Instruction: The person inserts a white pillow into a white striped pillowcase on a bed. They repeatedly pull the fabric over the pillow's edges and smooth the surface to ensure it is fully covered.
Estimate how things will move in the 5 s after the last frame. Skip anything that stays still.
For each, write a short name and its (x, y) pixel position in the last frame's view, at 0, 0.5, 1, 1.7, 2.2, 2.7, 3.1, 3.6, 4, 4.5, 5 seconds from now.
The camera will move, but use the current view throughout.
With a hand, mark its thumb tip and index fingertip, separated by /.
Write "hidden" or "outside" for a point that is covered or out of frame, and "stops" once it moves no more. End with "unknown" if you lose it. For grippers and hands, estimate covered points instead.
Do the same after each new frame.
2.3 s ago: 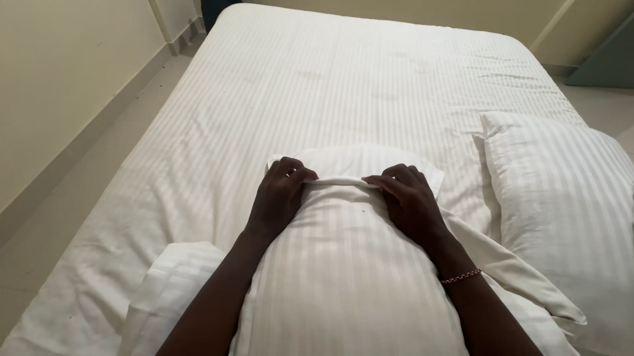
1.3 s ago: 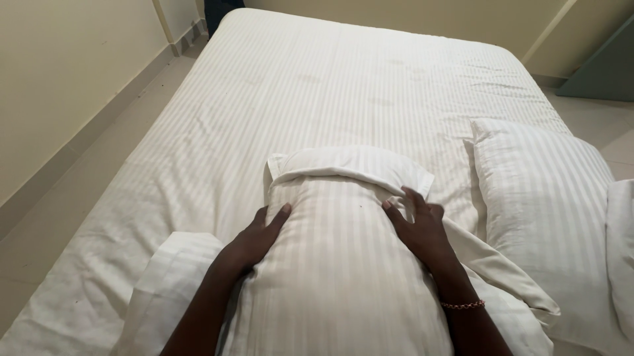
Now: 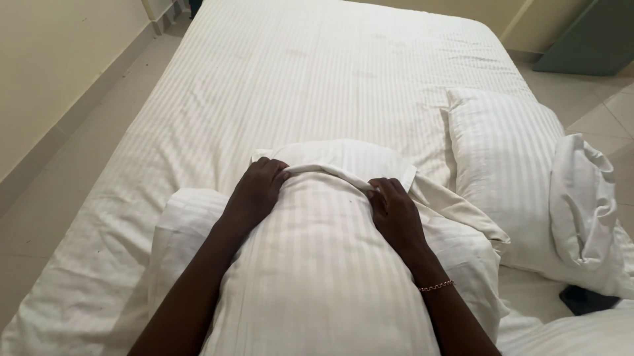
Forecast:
white pillow: (322, 265) (322, 272) (321, 264) (320, 262) (321, 262) (320, 259) (321, 258) (319, 252) (319, 245) stops
left hand: (287, 172)/(285, 169) (280, 191)/(279, 184) (261, 186)/(261, 180) (255, 202)/(257, 188) (256, 207)/(254, 188) (266, 181)/(266, 174) (268, 179)/(270, 177) (283, 176)/(285, 172) (285, 176)/(291, 170) (285, 180)/(291, 173) (275, 176)/(274, 173)
right hand: (370, 194)/(371, 185) (373, 200)/(373, 192) (378, 195)/(385, 192) (389, 217)/(390, 208) (391, 218)/(393, 212) (380, 200)/(379, 187) (386, 201)/(384, 194) (378, 192)/(370, 191) (368, 193)/(368, 185) (366, 193)/(364, 186) (373, 187)/(379, 196)

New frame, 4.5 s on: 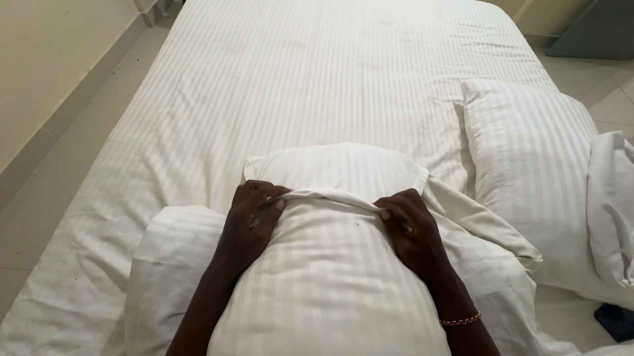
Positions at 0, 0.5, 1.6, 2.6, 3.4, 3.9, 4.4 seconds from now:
left hand: (282, 202)/(289, 192) (270, 196)/(269, 191) (255, 219)/(254, 195) (269, 197)/(269, 190) (287, 198)/(289, 187) (294, 190)/(298, 182) (304, 191)/(306, 187)
right hand: (381, 213)/(378, 205) (388, 204)/(395, 213) (409, 234)/(406, 226) (396, 208)/(393, 200) (377, 209)/(373, 194) (382, 191)/(372, 194) (364, 206)/(359, 193)

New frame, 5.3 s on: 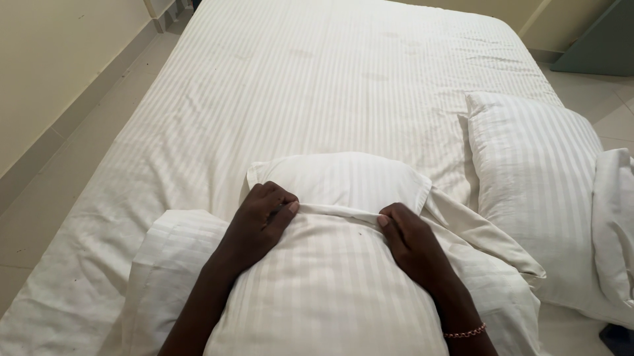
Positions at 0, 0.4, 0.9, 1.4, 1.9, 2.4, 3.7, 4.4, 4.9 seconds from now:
white pillow: (327, 281) (326, 280) (326, 283) (327, 282) (326, 284) (326, 283) (325, 262) (329, 273) (329, 272)
white striped pillowcase: (339, 184) (338, 181) (338, 183) (338, 180) (337, 181) (338, 182) (331, 161) (338, 179) (341, 180)
left hand: (296, 207)/(295, 207) (277, 200)/(269, 200) (262, 199)/(260, 209) (261, 199)/(254, 214) (283, 208)/(278, 201) (293, 217)/(293, 203) (323, 215)/(315, 205) (326, 240)/(321, 234) (323, 226)/(318, 204)
right hand: (380, 218)/(381, 227) (381, 220)/(396, 226) (399, 214)/(406, 235) (405, 218)/(414, 247) (382, 224)/(388, 221) (368, 228)/(369, 215) (342, 186)/(339, 175) (330, 218)/(332, 200) (278, 184)/(296, 184)

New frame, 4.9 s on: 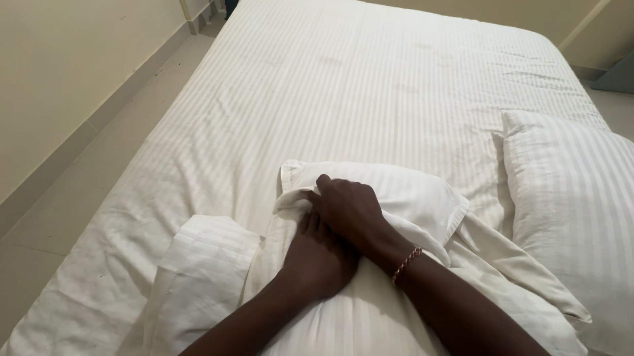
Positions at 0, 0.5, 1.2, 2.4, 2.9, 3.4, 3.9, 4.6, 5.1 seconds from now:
white pillow: (359, 292) (356, 293) (362, 289) (361, 292) (361, 292) (366, 284) (365, 284) (365, 278) (368, 282)
white striped pillowcase: (374, 196) (369, 193) (377, 193) (381, 198) (381, 198) (388, 188) (385, 190) (386, 183) (381, 184)
left hand: (356, 244)/(351, 220) (353, 246)/(342, 243) (364, 237)/(341, 218) (396, 238)/(383, 232) (391, 227)/(387, 225) (388, 219)/(386, 215) (395, 248)/(388, 240) (401, 238)/(400, 235) (400, 242)/(404, 236)
right hand: (310, 196)/(328, 197) (310, 223)/(333, 223) (364, 194)/(364, 208) (388, 204)/(378, 224) (397, 226)/(404, 220) (413, 225)/(408, 214) (419, 217)/(420, 215) (431, 218)/(430, 224) (432, 221)/(433, 224)

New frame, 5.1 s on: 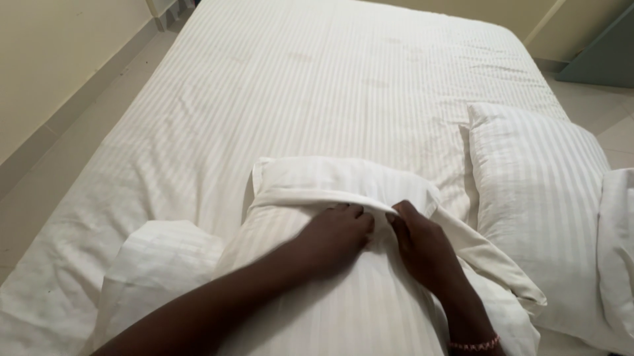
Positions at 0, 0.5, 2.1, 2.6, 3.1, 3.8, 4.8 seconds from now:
white pillow: (332, 282) (327, 285) hidden (355, 264) (338, 267) (336, 263) (328, 269)
white striped pillowcase: (345, 184) (342, 189) (343, 164) (343, 164) (343, 164) (342, 170) (333, 171)
left hand: (362, 241)/(367, 234) (266, 203)/(268, 202) (494, 313)/(498, 284) (284, 224)/(254, 231) (269, 228)/(252, 228) (276, 239)/(278, 225) (276, 207)/(264, 212)

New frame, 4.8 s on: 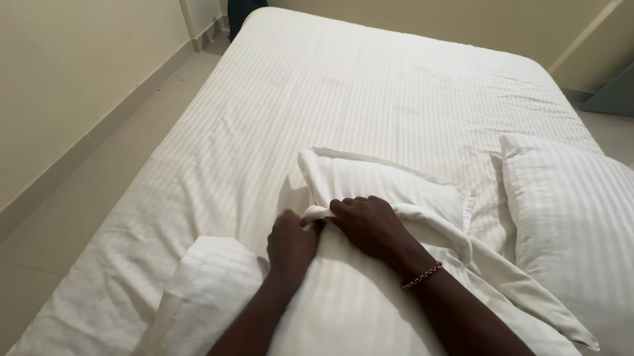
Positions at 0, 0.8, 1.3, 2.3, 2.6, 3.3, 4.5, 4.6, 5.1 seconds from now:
white pillow: (376, 289) (381, 297) (382, 297) (380, 288) (370, 290) (377, 289) (382, 291) (378, 291) (378, 305)
white striped pillowcase: (384, 190) (393, 194) (394, 193) (404, 187) (399, 187) (400, 184) (397, 188) (393, 186) (391, 191)
left hand: (319, 222)/(306, 227) (379, 250)/(379, 242) (375, 243)/(360, 227) (440, 232)/(428, 231) (446, 233)/(435, 232) (431, 226)/(429, 229) (312, 225)/(300, 213) (310, 214)/(307, 201) (305, 211)/(305, 201)
right hand: (335, 223)/(335, 220) (373, 208)/(374, 210) (375, 225)/(376, 219) (465, 223)/(464, 228) (454, 235)/(451, 235) (469, 252)/(475, 257) (460, 249)/(460, 248) (462, 247)/(464, 241) (467, 240)/(458, 237)

